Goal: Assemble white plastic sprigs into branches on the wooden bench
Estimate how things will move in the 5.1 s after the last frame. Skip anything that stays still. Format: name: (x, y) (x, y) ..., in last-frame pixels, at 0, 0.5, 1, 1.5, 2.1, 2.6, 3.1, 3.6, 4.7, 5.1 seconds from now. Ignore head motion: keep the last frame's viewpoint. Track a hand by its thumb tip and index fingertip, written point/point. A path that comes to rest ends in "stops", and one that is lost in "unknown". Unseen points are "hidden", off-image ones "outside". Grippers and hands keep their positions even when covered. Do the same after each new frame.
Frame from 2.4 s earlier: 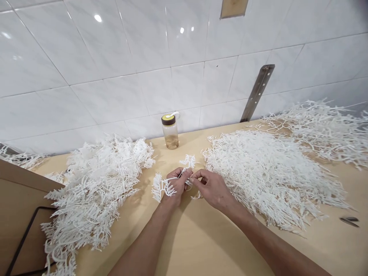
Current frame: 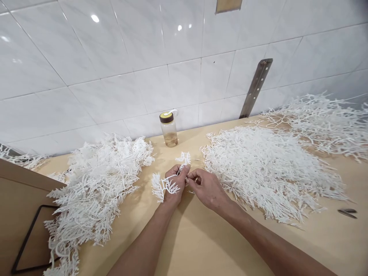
right hand: (190, 179)/(189, 183) (190, 178)/(189, 182) (189, 179)/(193, 184) (194, 179)/(193, 181) (192, 179)/(192, 183) (192, 181)/(192, 185) (197, 174)/(197, 173) (192, 179)/(190, 181) (193, 180)/(193, 184) (200, 175)/(201, 178)

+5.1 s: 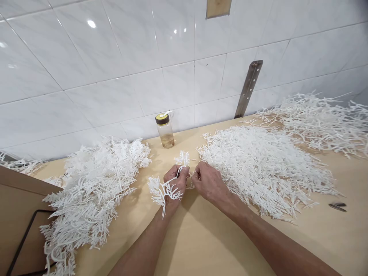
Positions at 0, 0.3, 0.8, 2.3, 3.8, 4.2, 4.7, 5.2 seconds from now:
white plastic branch with leafy sprigs: (171, 179) (165, 175) (172, 175) (177, 175) (178, 178) (181, 179) (183, 181) (179, 177)
left hand: (187, 167)/(185, 176) (181, 164)/(178, 174) (183, 165)/(189, 167) (189, 172)/(187, 177) (192, 173)/(188, 181) (195, 176)/(191, 185) (194, 179)/(190, 183) (194, 174)/(191, 181)
right hand: (196, 174)/(197, 178) (188, 182)/(187, 186) (227, 148)/(226, 144) (190, 168)/(196, 174) (195, 167)/(195, 171) (198, 167)/(198, 172) (198, 167)/(197, 172) (222, 151)/(220, 149)

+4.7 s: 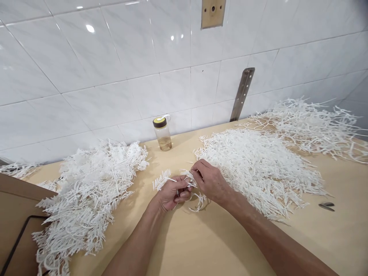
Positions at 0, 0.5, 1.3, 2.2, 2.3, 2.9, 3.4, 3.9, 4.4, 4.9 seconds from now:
left hand: (190, 181)/(187, 185) (190, 177)/(188, 184) (192, 171)/(190, 182) (197, 176)/(189, 185) (196, 176)/(188, 185) (194, 175)/(186, 184) (195, 176)/(188, 183) (197, 177)/(187, 184) (193, 178)/(184, 183) (192, 173)/(185, 181)
right hand: (195, 169)/(193, 174) (217, 153)/(215, 151) (195, 170)/(193, 175) (197, 174)/(197, 179) (196, 174)/(197, 179) (200, 169)/(198, 173) (198, 172)/(195, 175) (200, 172)/(199, 177) (204, 161)/(202, 165) (194, 171)/(193, 175)

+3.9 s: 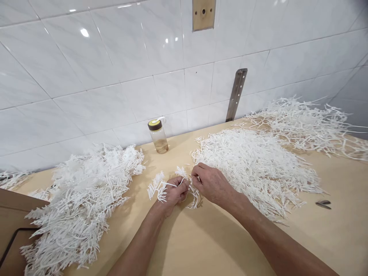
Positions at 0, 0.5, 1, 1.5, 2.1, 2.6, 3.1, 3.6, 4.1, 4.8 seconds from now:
white plastic branch with leafy sprigs: (174, 186) (171, 184) (171, 183) (170, 185) (170, 184) (169, 185) (168, 184) (169, 184) (169, 184) (165, 183)
left hand: (193, 181)/(183, 189) (189, 182)/(181, 187) (188, 177)/(182, 185) (189, 178)/(181, 188) (186, 179)/(179, 187) (185, 177)/(180, 186) (184, 176)/(179, 184) (183, 175)/(182, 184) (185, 177)/(181, 186) (182, 174)/(176, 180)
right hand: (197, 175)/(195, 180) (201, 163)/(199, 168) (190, 175)/(189, 179) (193, 177)/(192, 182) (191, 173)/(191, 178) (215, 157)/(215, 158) (205, 163)/(201, 164) (188, 178)/(186, 180) (189, 179)/(190, 184) (186, 181)/(186, 187)

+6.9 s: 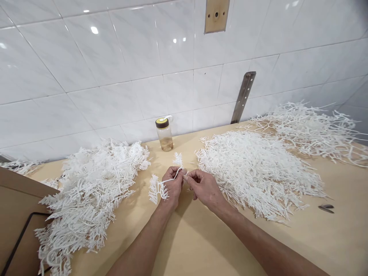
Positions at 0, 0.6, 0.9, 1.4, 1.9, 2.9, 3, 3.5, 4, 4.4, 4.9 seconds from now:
left hand: (186, 169)/(181, 172) (190, 171)/(183, 179) (190, 171)/(184, 177) (189, 171)/(180, 175) (186, 170)/(180, 175) unknown
right hand: (185, 177)/(187, 182) (189, 180)/(188, 184) (189, 181)/(190, 184) (191, 181)/(191, 184) (190, 179)/(188, 183) (199, 175)/(198, 178) (201, 171)/(200, 174) (190, 177)/(189, 175) (189, 179)/(190, 183) (184, 195)/(181, 199) (237, 151)/(235, 147)

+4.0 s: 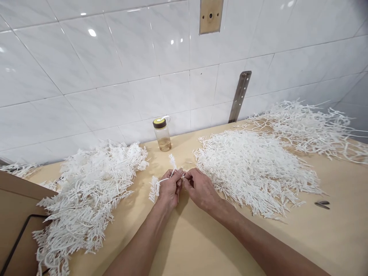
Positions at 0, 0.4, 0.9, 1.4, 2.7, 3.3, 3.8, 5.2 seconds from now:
white plastic branch with leafy sprigs: (168, 179) (166, 176) (175, 176) (182, 178) (182, 177) (182, 180) (179, 179) (178, 179)
left hand: (185, 169)/(177, 176) (183, 168)/(174, 175) (184, 168)/(185, 171) (193, 176)/(193, 183) (181, 171)/(189, 171) (192, 178)/(188, 180) (190, 175)/(187, 177) (192, 176)/(189, 180)
right hand: (186, 179)/(187, 182) (181, 194)/(179, 198) (233, 149)/(231, 146) (203, 156)/(202, 162) (202, 161)/(204, 164) (198, 172)/(199, 169) (197, 173)/(198, 172) (198, 175)/(200, 177)

